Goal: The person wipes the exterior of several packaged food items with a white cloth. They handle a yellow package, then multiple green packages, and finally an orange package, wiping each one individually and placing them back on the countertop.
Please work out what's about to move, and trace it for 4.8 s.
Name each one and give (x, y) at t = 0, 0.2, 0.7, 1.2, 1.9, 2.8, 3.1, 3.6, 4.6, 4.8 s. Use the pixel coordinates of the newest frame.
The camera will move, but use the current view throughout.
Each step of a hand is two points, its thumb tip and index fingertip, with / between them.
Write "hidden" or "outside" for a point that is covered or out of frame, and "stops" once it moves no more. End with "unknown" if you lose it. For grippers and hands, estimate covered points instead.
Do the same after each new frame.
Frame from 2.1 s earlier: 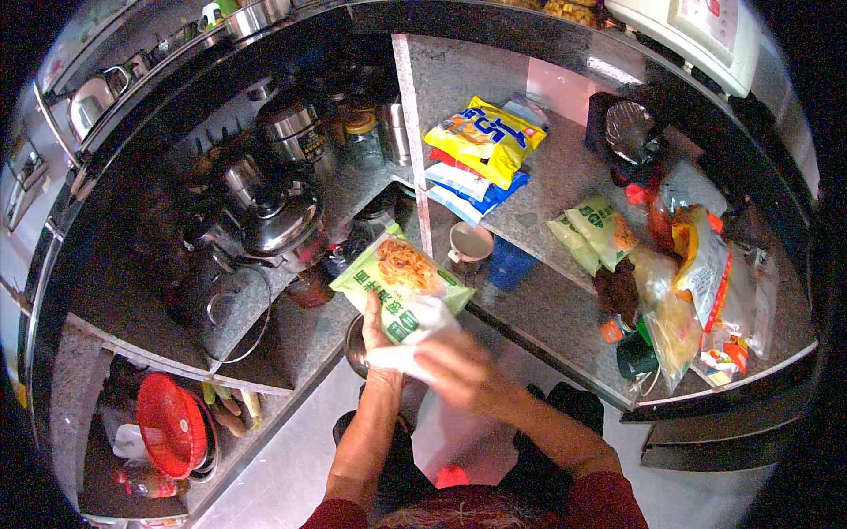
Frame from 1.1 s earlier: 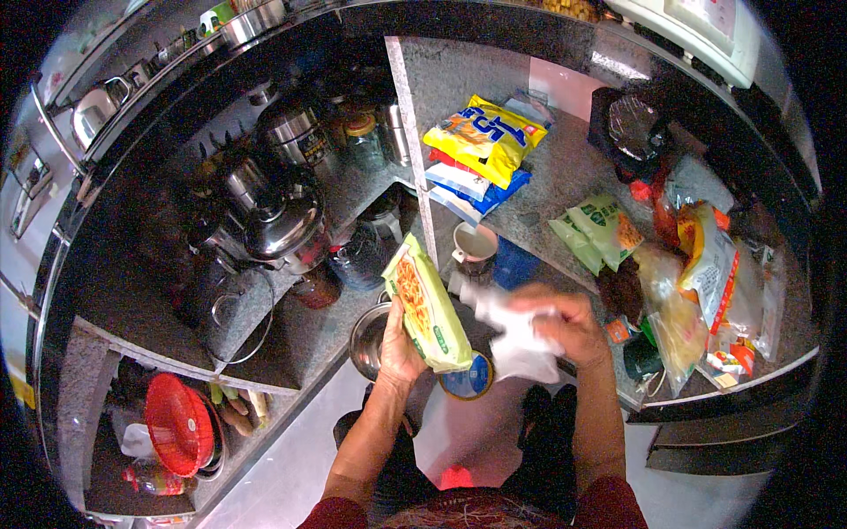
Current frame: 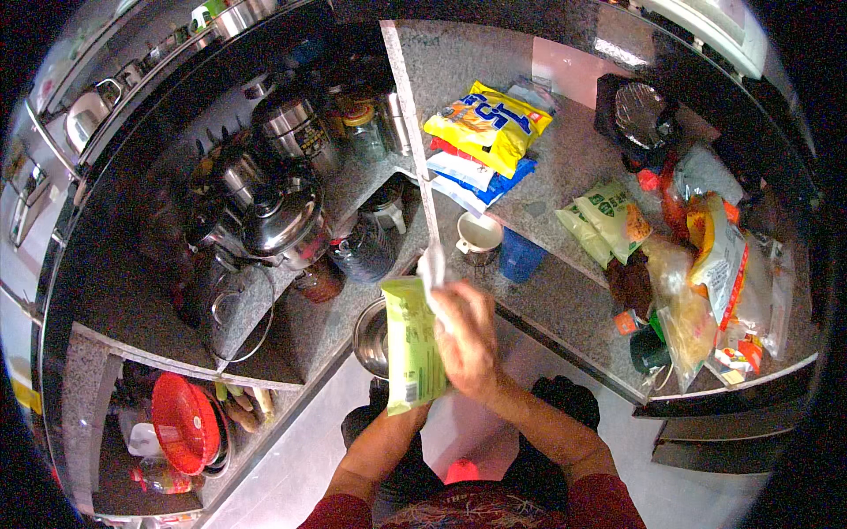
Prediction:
green noodle packet: (416, 341) (416, 319) (427, 340) (469, 308) (442, 312) (439, 301) (430, 305) (418, 286) (451, 309) (474, 328)
white cloth: (433, 275) (380, 332) (473, 304) (507, 289) (429, 283) (485, 258) (423, 270) (448, 365) (476, 263) (482, 265)
left hand: (421, 306)/(443, 298) (418, 304)/(441, 297) (427, 308)/(450, 302) (468, 343)/(459, 304) (453, 331)/(438, 301) (426, 310)/(424, 291) (397, 305)/(424, 301) (405, 300)/(405, 284) (455, 321)/(452, 299) (479, 339)/(472, 311)
right hand: (444, 326)/(438, 296) (415, 368)/(400, 351) (457, 298)/(465, 262) (496, 262)/(507, 246) (451, 315)/(443, 286) (472, 283)/(473, 257) (436, 312)/(427, 286) (463, 362)/(444, 347) (479, 298)/(477, 263) (486, 289)/(478, 263)

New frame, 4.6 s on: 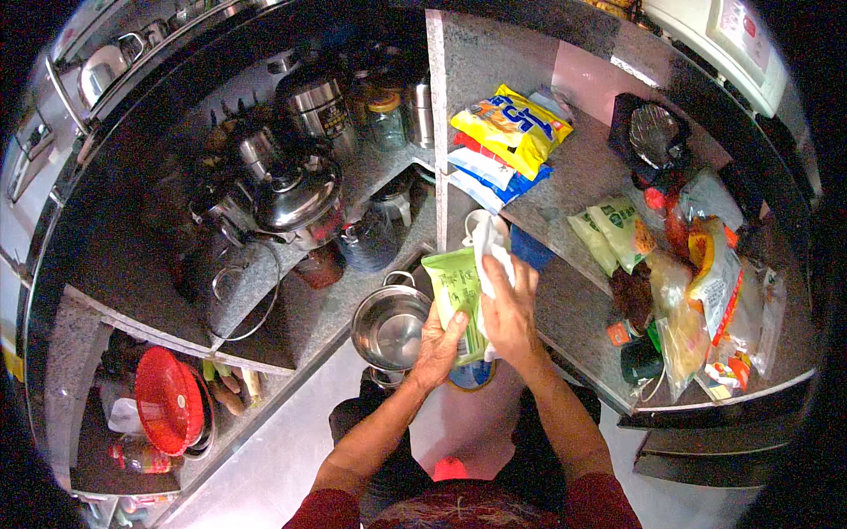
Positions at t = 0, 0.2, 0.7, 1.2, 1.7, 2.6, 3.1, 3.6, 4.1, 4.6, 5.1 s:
green noodle packet: (459, 302) (480, 322) (470, 313) (438, 278) (469, 290) (474, 304) (480, 298) (466, 298) (431, 273) (441, 273) (447, 273)
white cloth: (491, 258) (496, 260) (503, 270) (457, 349) (498, 304) (529, 269) (486, 290) (507, 294) (487, 330) (474, 317) (474, 317)
left hand: (464, 314)/(460, 292) (485, 333)/(479, 306) (475, 329)/(468, 302) (432, 296)/(426, 276) (468, 318)/(460, 290) (482, 337)/(472, 300) (488, 342)/(475, 304) (474, 336)/(453, 286) (444, 301)/(422, 272) (412, 287)/(439, 271) (413, 292)/(424, 267)
right hand: (490, 293)/(492, 257) (498, 284)/(492, 258) (506, 291)/(508, 263) (468, 382)/(459, 356) (491, 294)/(515, 266) (526, 274)/(527, 251) (483, 307)/(475, 280) (509, 306)/(503, 277) (494, 333)/(485, 305) (479, 333)/(469, 305) (479, 341)/(462, 318)

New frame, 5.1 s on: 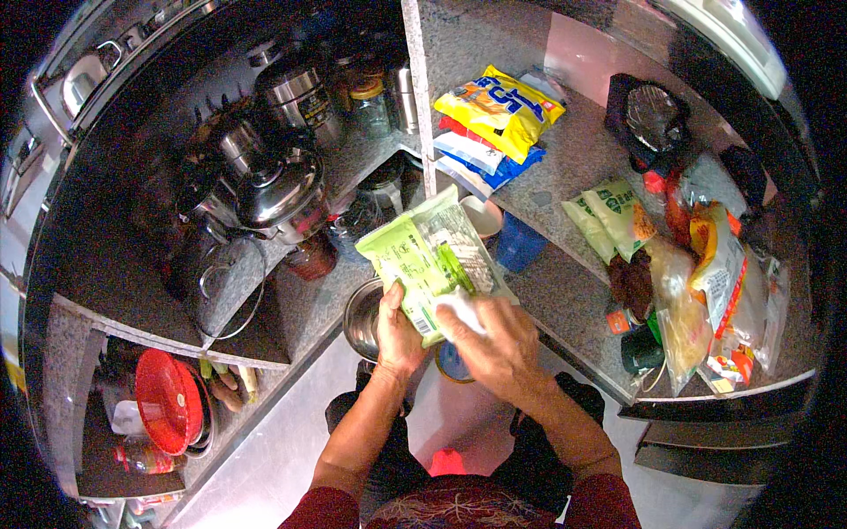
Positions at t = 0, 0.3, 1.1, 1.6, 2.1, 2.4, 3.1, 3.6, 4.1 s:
green noodle packet: (434, 264) (444, 272) (458, 319) (451, 304) (422, 294) (440, 322) (491, 336) (475, 308) (464, 305)
white cloth: (462, 311) (514, 286) (503, 277) (466, 318) (435, 330) (477, 287) (510, 290) (505, 274) (504, 261)
left hand: (398, 285)/(411, 258) (403, 287)/(418, 260) (427, 284)/(463, 289) (423, 283)/(463, 290) (429, 296)/(443, 281) (424, 303)/(462, 305) (455, 321)/(480, 299) (476, 325)/(465, 298) (465, 315)/(456, 289)
right hand: (468, 336)/(449, 312) (508, 309)/(499, 274) (498, 297)/(492, 267) (469, 338)/(455, 312) (445, 344)/(432, 321) (476, 302)/(468, 277) (503, 297)/(497, 272) (495, 282)/(497, 253) (508, 276)/(512, 241)

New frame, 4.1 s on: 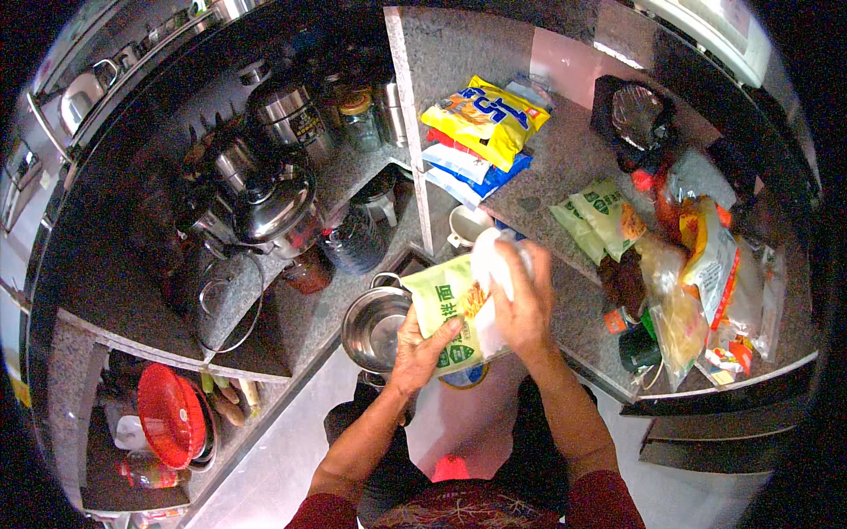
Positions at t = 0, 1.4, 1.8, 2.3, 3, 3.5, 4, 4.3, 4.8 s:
green noodle packet: (457, 312) (404, 276) (405, 280) (450, 299) (456, 307) (465, 322) (464, 339) (456, 337) (465, 333)
white cloth: (492, 267) (425, 366) (440, 319) (490, 290) (460, 334) (435, 313) (445, 316) (448, 314) (485, 268)
left hand: (457, 321)/(448, 297) (394, 287)/(380, 274) (389, 288)/(387, 272) (442, 306)/(432, 289) (424, 302)/(438, 290) (421, 303)/(444, 300) (469, 341)/(457, 302) (463, 340)/(451, 312) (470, 332)/(457, 301)
right hand: (497, 281)/(499, 247) (429, 369)/(420, 344) (445, 349)/(440, 317) (510, 267)/(520, 245) (451, 329)/(454, 311) (451, 315)/(437, 291) (462, 315)/(445, 296) (462, 315)/(446, 296) (484, 279)/(482, 254)

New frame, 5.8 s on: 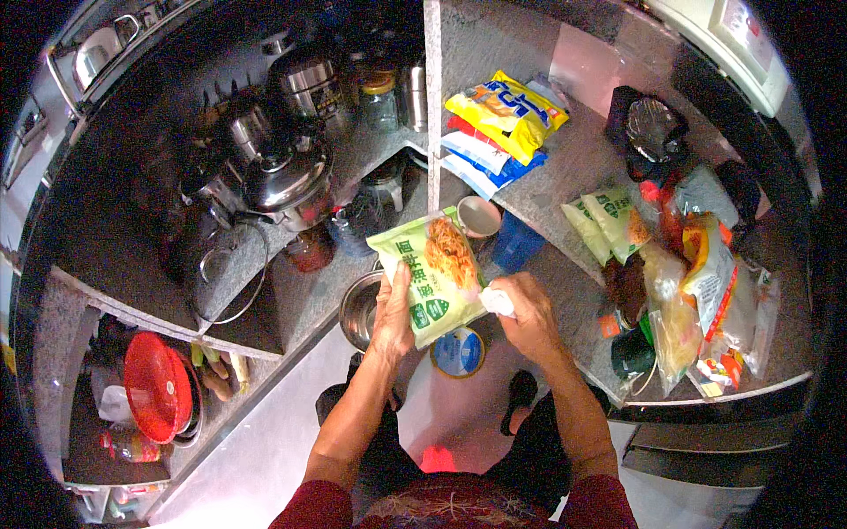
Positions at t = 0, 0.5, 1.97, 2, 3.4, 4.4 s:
green noodle packet: (431, 275) (450, 288) (499, 88) (499, 89) (506, 89) (506, 89)
green noodle packet: (617, 221) (617, 221) (617, 221) (617, 221) (650, 192) (457, 287)
white cloth: (498, 302) (516, 319) (536, 122) (533, 124) (668, 208) (464, 307)
left hand: (402, 264)/(415, 255) (412, 273)/(428, 265) (397, 274)/(425, 269) (396, 275)/(424, 270) (461, 285)/(467, 283) (453, 310)/(448, 273)
right hand: (505, 307)/(500, 286) (492, 328)/(490, 305) (520, 101)/(526, 105) (517, 103)/(525, 108) (659, 213)/(666, 203) (474, 307)/(466, 278)

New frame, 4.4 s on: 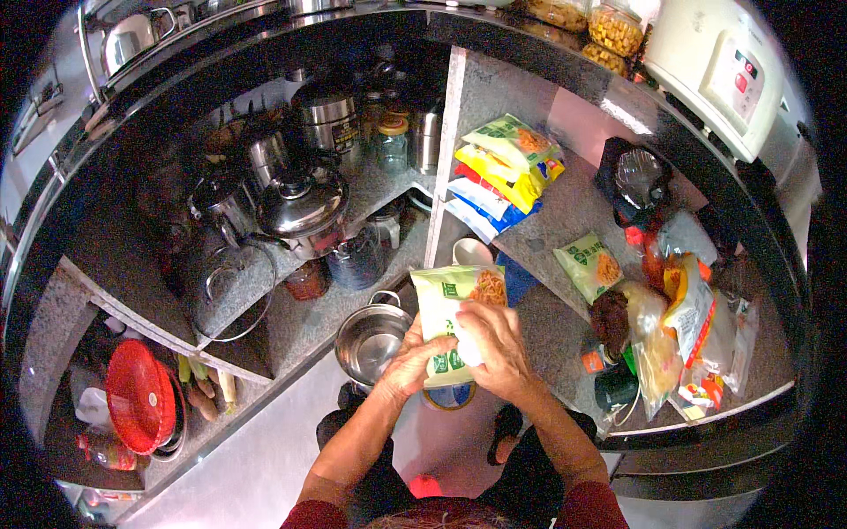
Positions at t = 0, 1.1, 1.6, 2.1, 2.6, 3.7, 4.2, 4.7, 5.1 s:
green noodle packet: (458, 321) (462, 332) (469, 336) (465, 329) (441, 309) (423, 303) (436, 311) (468, 335) (460, 326)
white cloth: (467, 339) (480, 305) (485, 307) (495, 304) (486, 330) (477, 326) (467, 331) (443, 333) (515, 310)
left hand: (454, 342)/(449, 308) (462, 360)/(451, 307) (468, 358)/(459, 314) (464, 346)/(450, 304) (438, 325)/(429, 298) (413, 305)/(416, 290) (427, 310)/(426, 295) (420, 319)/(446, 322) (443, 323)/(433, 305)
right hand: (474, 339)/(471, 312) (481, 311)/(482, 291) (483, 318)/(491, 296) (497, 307)/(505, 286) (492, 332)/(495, 313) (475, 331)/(482, 314) (469, 334)/(472, 316) (451, 338)/(445, 322) (509, 307)/(515, 293)

